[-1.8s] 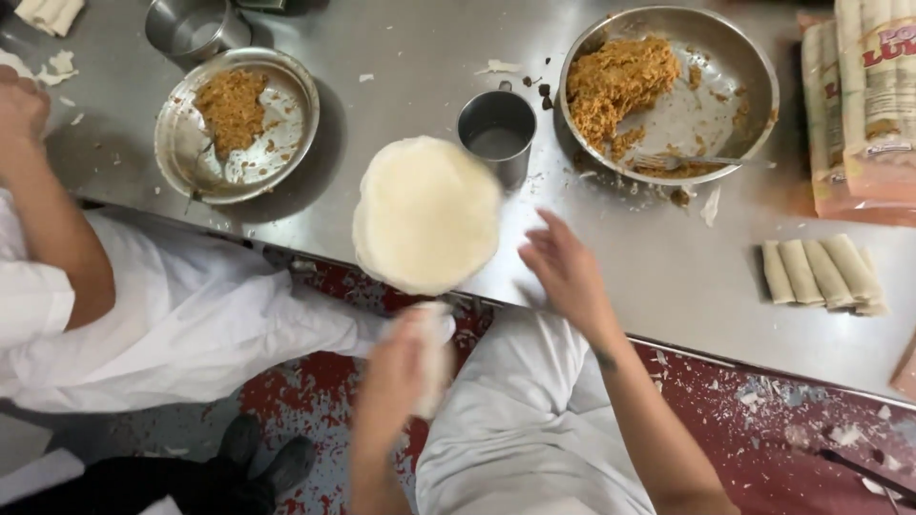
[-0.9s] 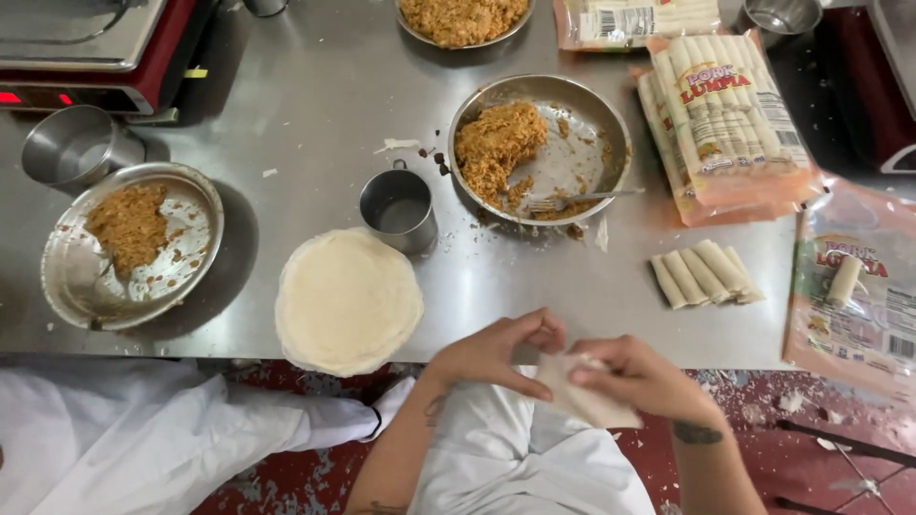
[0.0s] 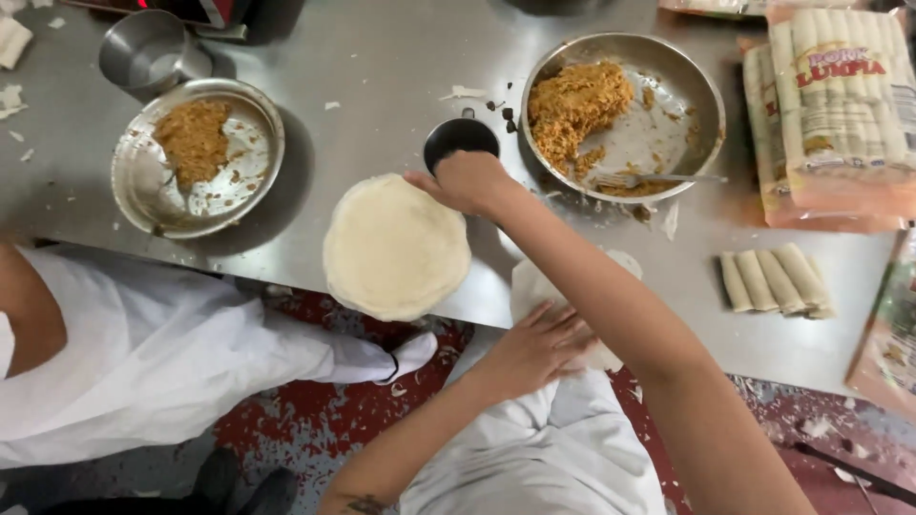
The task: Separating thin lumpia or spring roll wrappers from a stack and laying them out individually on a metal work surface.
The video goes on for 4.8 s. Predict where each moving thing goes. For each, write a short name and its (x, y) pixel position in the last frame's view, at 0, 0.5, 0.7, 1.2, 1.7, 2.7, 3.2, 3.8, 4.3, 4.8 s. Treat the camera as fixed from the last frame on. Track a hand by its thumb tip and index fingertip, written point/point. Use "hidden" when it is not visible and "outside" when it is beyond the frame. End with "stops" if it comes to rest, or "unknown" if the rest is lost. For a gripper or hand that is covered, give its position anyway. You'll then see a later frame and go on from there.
thin lumpia wrapper: (572, 300) (582, 293) (586, 297) (590, 294) (590, 294) (591, 277) (582, 282) (580, 285) (580, 278) (581, 272)
metal fork: (651, 179) (651, 179) (651, 179) (697, 167) (654, 229) (673, 163) (670, 141) stops
left hand: (586, 375)/(597, 337) (577, 336)/(539, 274) (578, 340)/(539, 272) (593, 248)/(584, 216) (566, 257)/(555, 215) (549, 282)/(553, 264) (556, 307)/(568, 285) (545, 296)/(514, 267) (582, 316)/(580, 292) (569, 283)/(574, 273)
right hand: (408, 180)/(453, 198) (599, 271)/(578, 231) (568, 278)/(554, 245) (707, 176)/(695, 177) (678, 247)/(663, 227) (658, 222)/(656, 203) (613, 314)/(602, 298) (608, 304)/(644, 308) (590, 301)/(592, 296) (596, 284)/(598, 276)

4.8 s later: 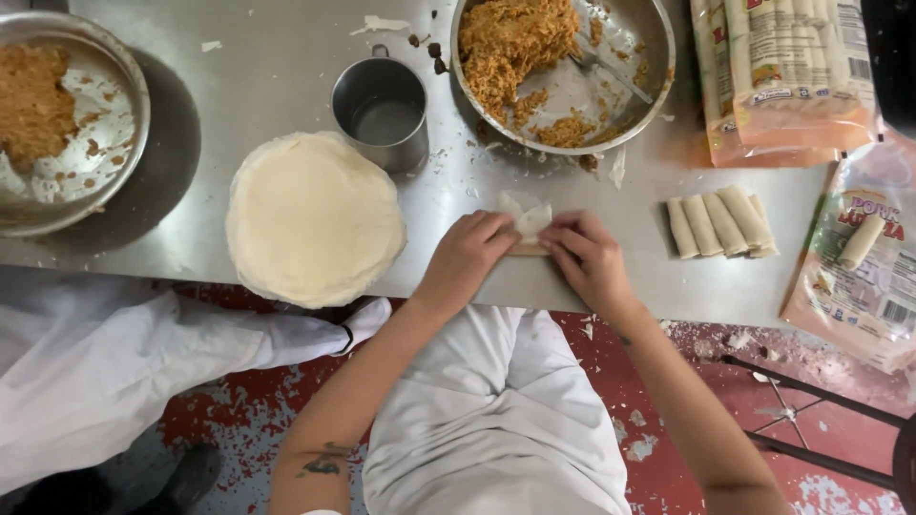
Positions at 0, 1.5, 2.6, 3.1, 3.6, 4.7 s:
small stack of round wrappers: (315, 219) (315, 219) (313, 223) (414, 248) (426, 255) (502, 296)
thin lumpia wrapper: (527, 230) (528, 266) (788, 232) stops
left hand: (515, 243)/(519, 232) (524, 271)/(524, 252) (375, 241)/(369, 243) (438, 266)/(436, 253) (452, 248)/(425, 229) (434, 254)/(430, 238)
right hand: (543, 242)/(545, 233) (549, 258)/(556, 235) (601, 233)/(587, 214) (480, 263)/(481, 226) (469, 250)/(475, 241) (518, 268)/(517, 261)

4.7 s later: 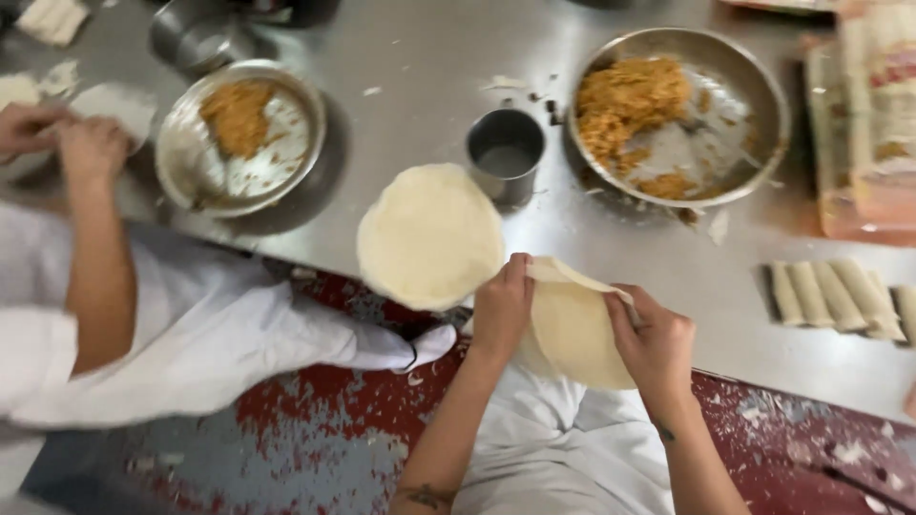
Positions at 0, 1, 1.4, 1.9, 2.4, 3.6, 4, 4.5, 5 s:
small stack of round wrappers: (587, 326) (494, 255) (433, 232) stops
thin lumpia wrapper: (570, 275) (403, 364) (594, 343) (630, 296) (645, 295) (638, 304) (638, 304) (620, 308) (620, 310)
metal fork: (719, 143) (719, 143) (719, 143) (719, 143) (719, 143) (714, 167) (702, 218) (660, 336) (664, 314)
left hand: (527, 277)/(526, 261) (390, 347)/(392, 328) (560, 299)/(550, 277) (595, 317)/(598, 288) (586, 294)/(580, 288) (621, 219)/(628, 201) (627, 256)/(613, 215) (568, 325)/(600, 301) (585, 320)/(607, 294)
right hand: (610, 298)/(609, 291) (557, 259)/(549, 235) (646, 325)/(662, 282) (639, 275)/(637, 242) (456, 154)/(489, 193) (731, 177)/(713, 175) (718, 233)/(703, 218) (673, 336)/(674, 328) (671, 326)/(670, 321)

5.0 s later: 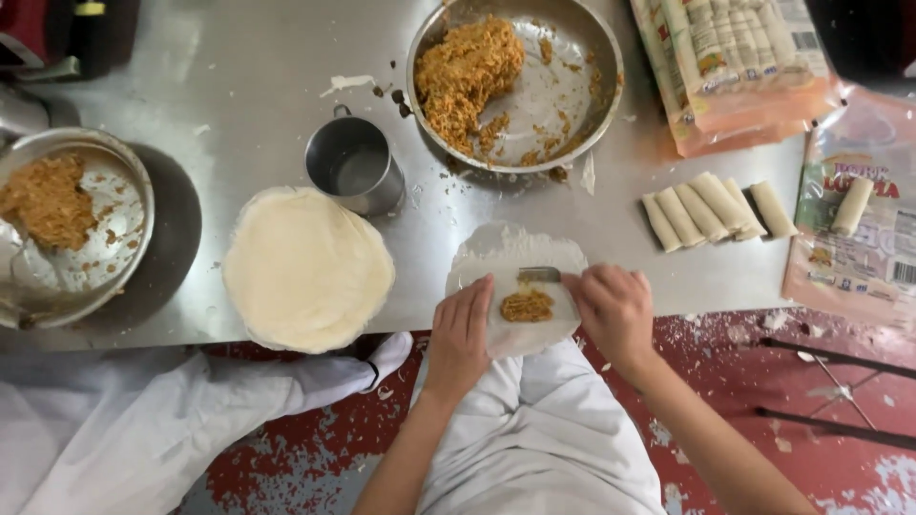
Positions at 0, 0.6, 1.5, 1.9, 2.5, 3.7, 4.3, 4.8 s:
thin lumpia wrapper: (515, 289) (517, 268) (515, 272) (507, 270) (513, 263) (512, 259) (516, 259) (510, 228)
metal fork: (561, 276) (519, 81) stops
left hand: (486, 310)/(495, 280) (525, 313)/(518, 278) (484, 287)/(450, 272) (483, 291)/(449, 290) (526, 298)/(522, 288) (512, 303)/(513, 275) (507, 273)/(510, 257) (487, 239)/(500, 222)
right hand: (569, 287)/(566, 282) (528, 297)/(530, 277) (555, 278)/(577, 266) (549, 281)/(575, 268) (539, 285)/(541, 279) (522, 300)/(520, 273) (529, 266)/(524, 252) (534, 230)/(527, 220)

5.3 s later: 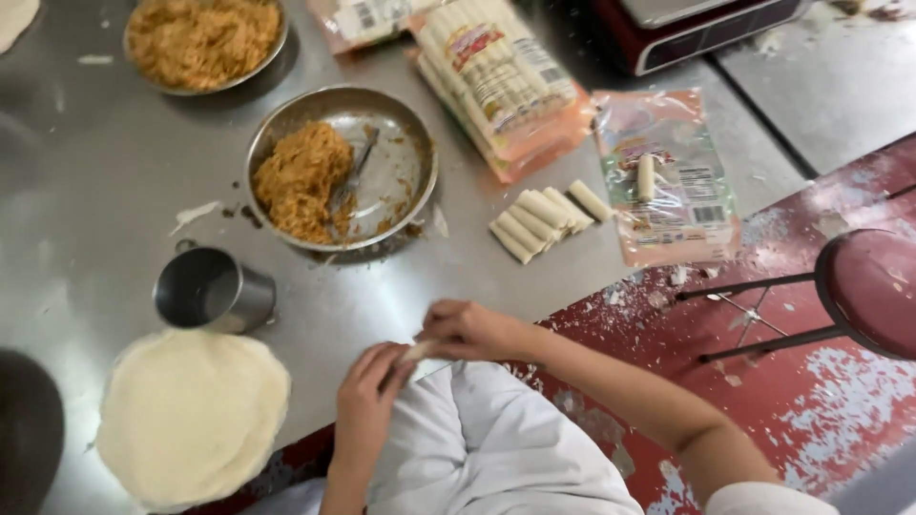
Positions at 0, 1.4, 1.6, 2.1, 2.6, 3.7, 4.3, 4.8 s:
small stack of round wrappers: (193, 418) (193, 418) (178, 405) (193, 394) (369, 338) (378, 341) (379, 342) (387, 341)
thin lumpia wrapper: (418, 351) (581, 196) stops
left hand: (407, 355)/(403, 338) (224, 385)/(213, 391) (241, 371)/(208, 369) (216, 369)/(208, 364) (419, 359)/(422, 354) (432, 339)/(428, 340) (439, 342)/(430, 342) (426, 337)/(422, 340)
right hand: (425, 338)/(414, 326) (347, 356)/(335, 351) (339, 367)/(333, 369) (409, 366)/(396, 367) (441, 344)/(436, 328) (448, 340)/(443, 326) (442, 333)/(441, 329) (457, 334)/(460, 329)

